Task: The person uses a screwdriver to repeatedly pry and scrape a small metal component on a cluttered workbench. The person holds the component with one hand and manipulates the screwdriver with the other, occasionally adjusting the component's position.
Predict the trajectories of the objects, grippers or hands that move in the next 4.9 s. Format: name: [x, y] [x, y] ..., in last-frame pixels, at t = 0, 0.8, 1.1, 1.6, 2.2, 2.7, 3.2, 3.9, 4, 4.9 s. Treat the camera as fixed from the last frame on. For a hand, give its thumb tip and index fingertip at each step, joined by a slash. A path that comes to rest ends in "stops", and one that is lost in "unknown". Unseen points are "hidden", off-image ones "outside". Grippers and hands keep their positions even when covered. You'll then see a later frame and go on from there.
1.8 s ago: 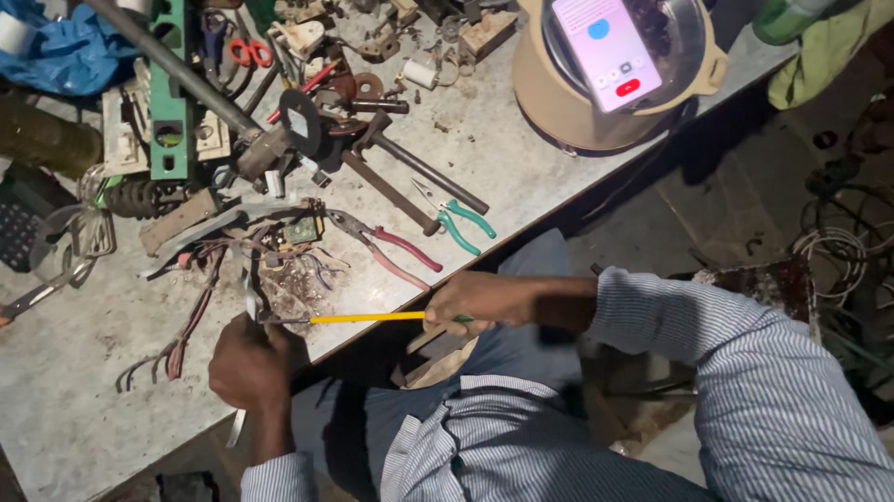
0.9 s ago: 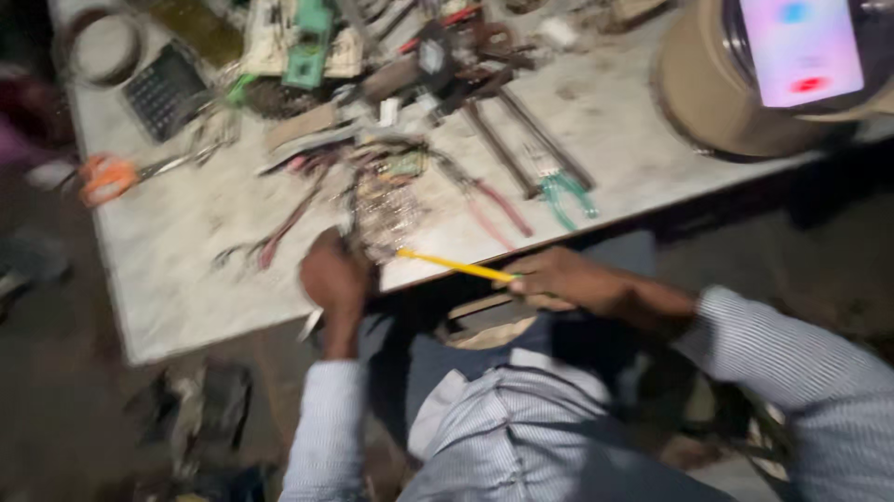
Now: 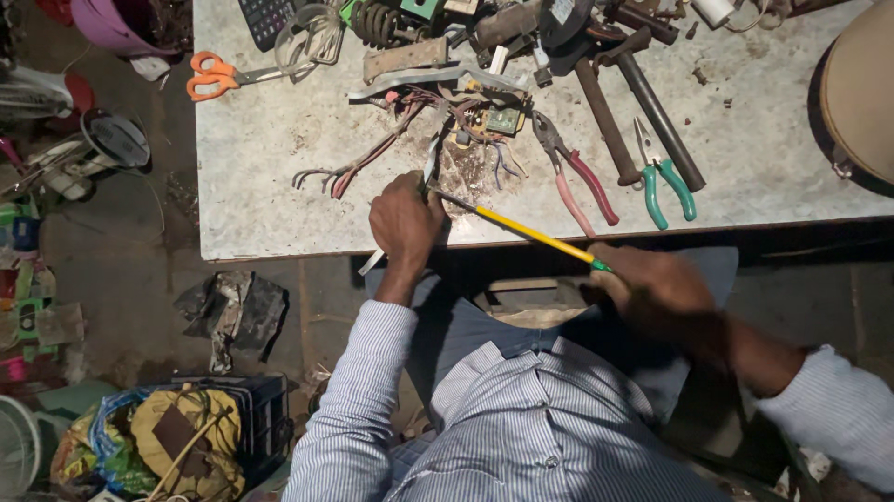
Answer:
yellow screwdriver with green handle: [552, 243] [547, 239] [547, 241] [545, 243] [546, 240] [543, 244] [541, 241] [540, 229] [539, 224] [513, 185]
grey metal bracket with flat tan strip: [429, 179] [426, 171] [429, 174] [428, 175] [429, 173] [428, 173] [426, 172] [417, 174] [414, 173] [387, 182]
left hand: [431, 190]/[421, 182] [430, 189]/[420, 179] [431, 191]/[423, 185] [432, 189]/[422, 181] [431, 191]/[421, 182] [430, 188]/[421, 183] [429, 188]/[418, 176] [424, 186]/[412, 175] [423, 186]/[411, 179] [397, 183]/[389, 184]
right hand: [596, 277]/[591, 271] [609, 277]/[598, 255] [612, 266]/[594, 265] [604, 290]/[602, 255] [611, 280]/[601, 252] [599, 274]/[589, 291] [604, 268]/[589, 262] [591, 268]/[601, 239] [590, 249]/[596, 237] [542, 196]/[551, 185]

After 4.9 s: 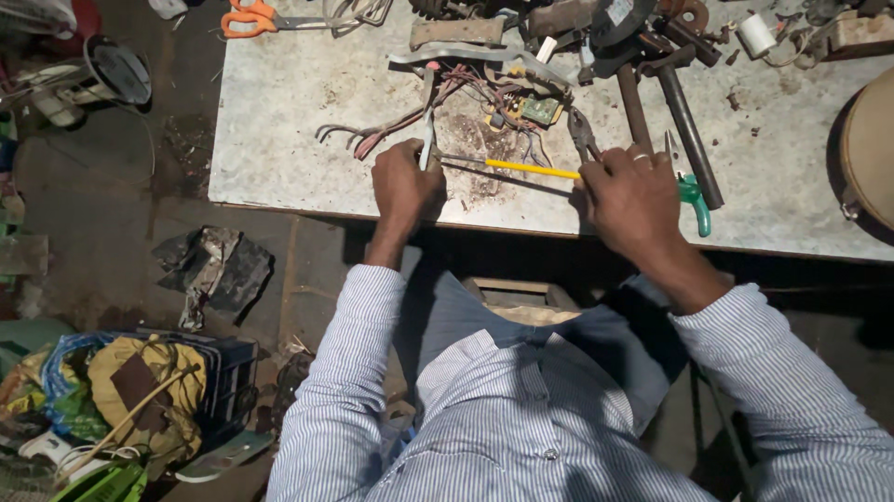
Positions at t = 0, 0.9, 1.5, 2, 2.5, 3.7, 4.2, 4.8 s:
yellow screwdriver with green handle: [556, 173] [548, 157] [559, 157] [585, 150] [625, 203] [538, 271] stops
grey metal bracket with flat tan strip: [427, 151] [425, 149] [426, 160] [427, 143] [431, 183] stops
left hand: [437, 154]/[427, 154] [437, 154]/[417, 144] [439, 185]/[413, 152] [444, 155]/[417, 130] [444, 219]/[389, 193] [436, 219]/[408, 204] stops
right hand: [583, 188]/[593, 178] [566, 170]/[562, 155] [578, 178]/[570, 155] [594, 177]/[583, 160] [600, 254]/[582, 217] [590, 309]/[574, 280] [591, 310]/[575, 281] [597, 303]/[583, 278]

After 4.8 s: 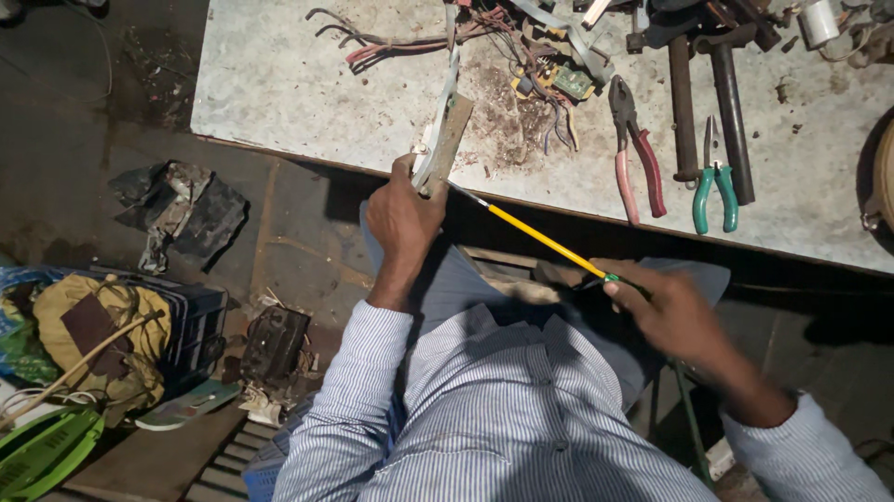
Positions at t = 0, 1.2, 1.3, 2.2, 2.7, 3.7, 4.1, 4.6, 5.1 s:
yellow screwdriver with green handle: [556, 247] [574, 220] [578, 214] [563, 218] [566, 222] [557, 233] [560, 233] [561, 228] [563, 222]
right hand: [609, 288]/[596, 260] [637, 236]/[616, 234] [631, 246]/[616, 222] [637, 274]/[603, 224] [624, 245]/[618, 258] [618, 260]/[596, 264] [609, 280]/[588, 240] [615, 270]/[605, 240] [613, 256]/[603, 234]

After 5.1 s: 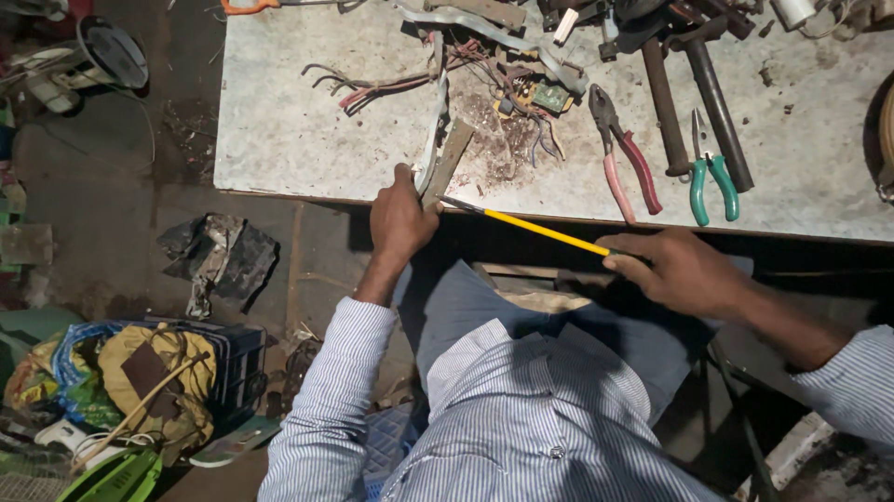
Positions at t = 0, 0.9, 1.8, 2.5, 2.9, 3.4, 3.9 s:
yellow screwdriver with green handle: [562, 237] [557, 233] [561, 238] [569, 227] [571, 203] [578, 193] [584, 180]
grey metal bracket with flat tan strip: [443, 156] [438, 156] [440, 153] [441, 148] [437, 130] [439, 124] [439, 123]
left hand: [439, 204]/[410, 180] [436, 204]/[408, 181] [436, 203]/[407, 178] [440, 196]/[406, 173] [441, 174]/[408, 150] stops
right hand: [613, 266]/[603, 245] [611, 245]/[625, 269] [613, 268]/[629, 259] [619, 260]/[620, 236] [621, 218]/[625, 220] [626, 220]/[637, 197] [634, 204]/[634, 183]

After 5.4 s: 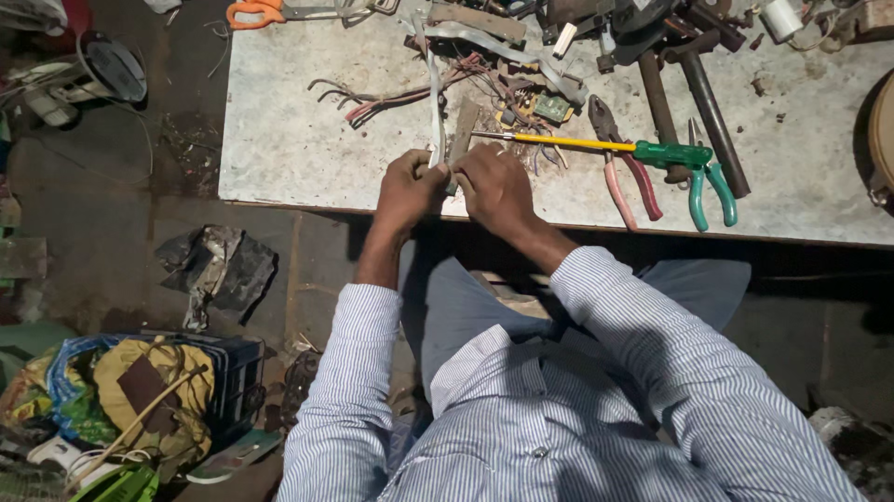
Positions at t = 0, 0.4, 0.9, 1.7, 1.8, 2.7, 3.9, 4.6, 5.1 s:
yellow screwdriver with green handle: [594, 144] [594, 144] [594, 144] [597, 140] [612, 133] [557, 235] [555, 227] [562, 221] [564, 211]
grey metal bracket with flat tan strip: [450, 146] [447, 144] [446, 142] [430, 140] [432, 137] [435, 143] stops
left hand: [444, 167]/[442, 167] [439, 166]/[439, 168] [439, 165]/[445, 165] [439, 171]/[423, 145] [437, 169]/[420, 136] [441, 180]/[411, 152] [437, 181]/[413, 152] [434, 184]/[412, 159] [439, 182]/[416, 164]
right hand: [453, 176]/[458, 172] [482, 162]/[483, 152] [453, 202]/[446, 151] [631, 152]/[643, 142] [649, 152]/[657, 141] [608, 271]/[595, 243] [617, 261]/[596, 232] [607, 247]/[589, 227] [640, 242]/[580, 211]

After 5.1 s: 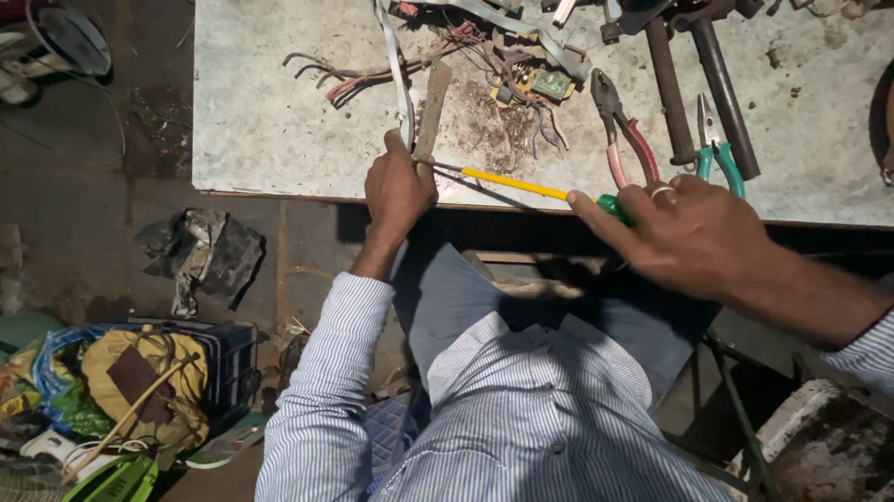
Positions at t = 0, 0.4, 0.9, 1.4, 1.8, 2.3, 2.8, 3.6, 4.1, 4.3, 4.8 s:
right hand: [633, 224]/[570, 193] [604, 222]/[602, 239] [624, 228]/[586, 194] [601, 234]/[591, 215] [618, 235]/[596, 192] [609, 232]/[609, 220] [629, 209]/[616, 196] [629, 233]/[619, 192] [613, 237]/[616, 232] [636, 228]/[608, 187] [607, 225]/[595, 233]

